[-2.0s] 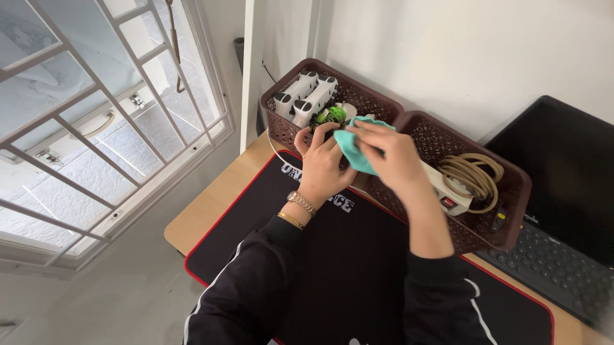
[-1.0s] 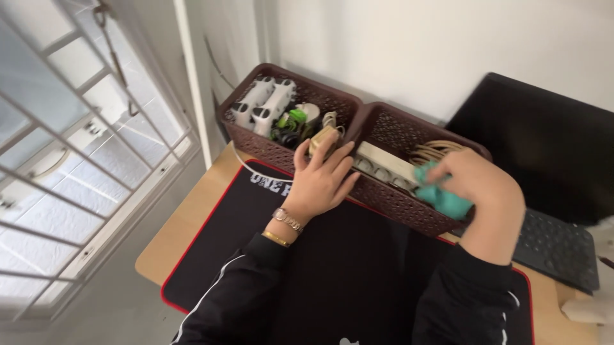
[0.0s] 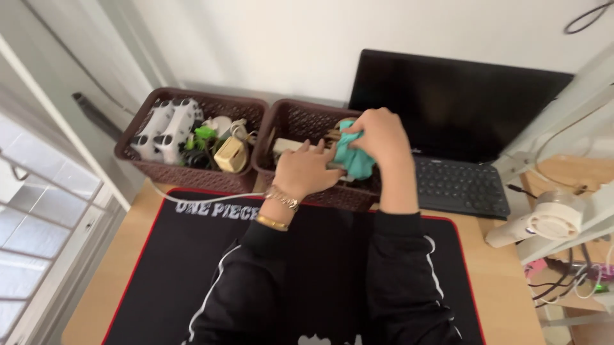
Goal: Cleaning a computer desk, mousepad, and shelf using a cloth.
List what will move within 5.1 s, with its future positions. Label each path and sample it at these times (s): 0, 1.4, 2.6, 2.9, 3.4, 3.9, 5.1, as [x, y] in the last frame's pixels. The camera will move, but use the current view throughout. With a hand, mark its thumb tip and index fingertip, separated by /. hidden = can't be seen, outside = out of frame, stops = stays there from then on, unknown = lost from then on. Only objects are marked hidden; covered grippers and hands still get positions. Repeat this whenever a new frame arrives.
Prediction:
teal cleaning cloth: [353, 153] [341, 143] [224, 211] [192, 197] [185, 239] [138, 214] [91, 301]
left hand: [342, 169]/[334, 143] [331, 170]/[328, 163] [187, 226]/[181, 198] [172, 223]/[160, 198] [158, 274]/[136, 248] [128, 283]/[104, 263] [25, 329]/[25, 307]
right hand: [350, 146]/[344, 129] [352, 147]/[318, 132] [224, 233]/[212, 203] [188, 225]/[175, 198] [195, 262]/[168, 238] [138, 241]/[122, 214] [122, 321]/[88, 310]

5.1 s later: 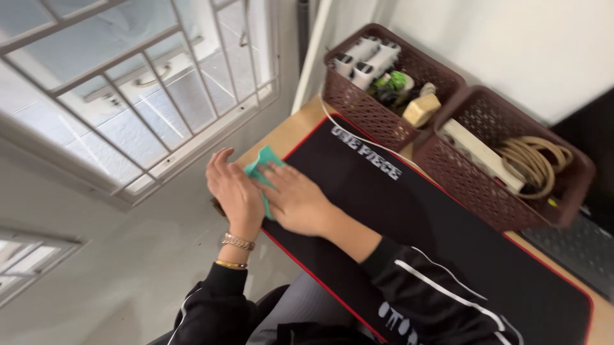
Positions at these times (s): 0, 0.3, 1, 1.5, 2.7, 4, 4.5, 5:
teal cleaning cloth: [263, 172] [328, 234] [349, 231] [355, 213] [490, 327] [601, 340] outside outside
left hand: [236, 163]/[233, 149] [280, 164]/[269, 166] [305, 149]/[293, 151] [305, 145]/[295, 150] [440, 236]/[451, 212] [541, 333]/[566, 303] stops
right hand: [273, 201]/[259, 178] [337, 266]/[318, 239] [352, 266]/[340, 233] [352, 247]/[344, 211] outside/[481, 323] outside/[608, 332] outside outside

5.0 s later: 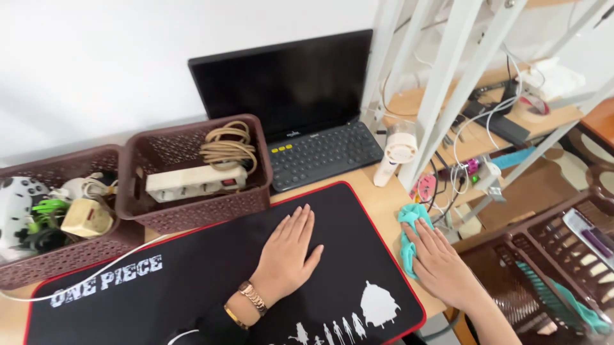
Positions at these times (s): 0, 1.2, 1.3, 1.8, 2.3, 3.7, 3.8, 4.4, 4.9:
teal cleaning cloth: [413, 233] [304, 196] [308, 159] [292, 155] [302, 149] [292, 156] [290, 158] outside outside
left hand: [319, 247]/[309, 211] [314, 250]/[291, 217] [313, 250]/[290, 216] [314, 213]/[295, 184] [305, 190]/[284, 168] [305, 190]/[287, 168] [306, 189]/[291, 166] [431, 76]/[445, 27] [362, 49]/outside
right hand: [416, 260]/[413, 237] [319, 202]/[299, 188] [320, 168]/[307, 150] [298, 170]/[289, 150] [306, 161]/[301, 141] [297, 171]/[289, 151] [295, 172]/[284, 156] outside outside

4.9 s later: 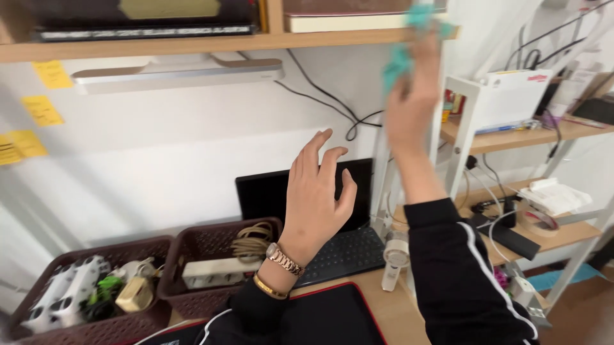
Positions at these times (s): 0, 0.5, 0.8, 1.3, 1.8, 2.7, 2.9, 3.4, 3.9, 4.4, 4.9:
teal cleaning cloth: [411, 48] [326, 49] [306, 45] [236, 59] [115, 66] [277, 85] [283, 91] [187, 90] [228, 82] [147, 97] [166, 86]
left hand: [344, 177]/[342, 151] [288, 156]/[289, 140] [259, 102]/[267, 48] [216, 112]/[209, 52] [117, 127]/[98, 73] [251, 138]/[240, 80] [236, 144]/[217, 89] [196, 151]/[170, 104] [227, 134]/[212, 92] [153, 159]/[118, 106] [165, 142]/[112, 98]
right hand: [407, 73]/[410, 32] [323, 81]/[319, 40] [310, 78]/[299, 33] [245, 91]/[231, 49] [127, 96]/[93, 61] [285, 108]/[270, 72] [288, 114]/[274, 78] [192, 120]/[171, 89] [221, 119]/[212, 80] [153, 124]/[124, 92] [180, 112]/[141, 83]

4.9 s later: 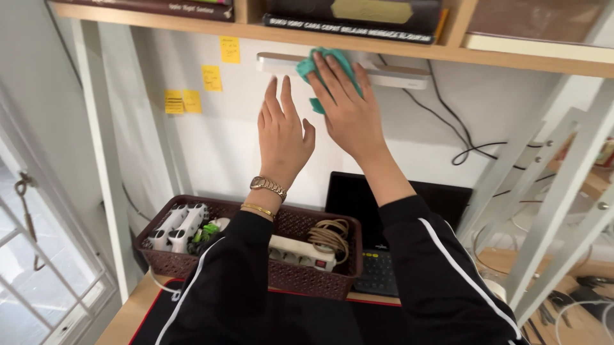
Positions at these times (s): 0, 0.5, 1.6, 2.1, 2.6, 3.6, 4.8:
teal cleaning cloth: [326, 74] [400, 78] [303, 70] [318, 70] [404, 84] [364, 267] [424, 270]
left hand: [304, 122]/[283, 76] [370, 128]/[355, 96] [318, 120]/[319, 110] [314, 126]/[315, 117] [352, 137]/[355, 131] [353, 281]/[353, 275] [401, 295]/[389, 269]
right hand: [328, 98]/[310, 68] [400, 95]/[408, 58] [315, 86]/[302, 53] [326, 85]/[314, 60] [406, 93]/[407, 70] [371, 283]/[362, 255] [410, 282]/[430, 267]

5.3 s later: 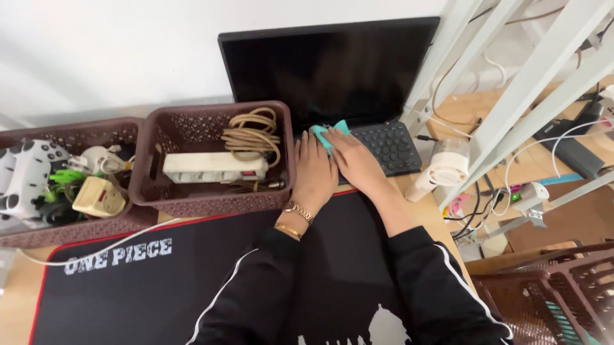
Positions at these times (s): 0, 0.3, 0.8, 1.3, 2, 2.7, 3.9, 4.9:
teal cleaning cloth: [329, 134] [380, 78] [358, 61] [334, 65] [357, 78] [352, 53] [359, 39] [340, 126]
left hand: [332, 156]/[318, 132] [332, 143]/[315, 110] [335, 107]/[317, 80] [338, 112]/[320, 82] [334, 120]/[320, 83] [342, 120]/[321, 82] [329, 124]/[316, 85] [339, 155]/[325, 129]
right hand: [331, 149]/[323, 131] [380, 88]/[393, 62] [351, 78]/[353, 61] [336, 89]/[329, 71] [346, 89]/[362, 68] [334, 77]/[351, 47] [347, 60]/[359, 35] [341, 145]/[333, 131]

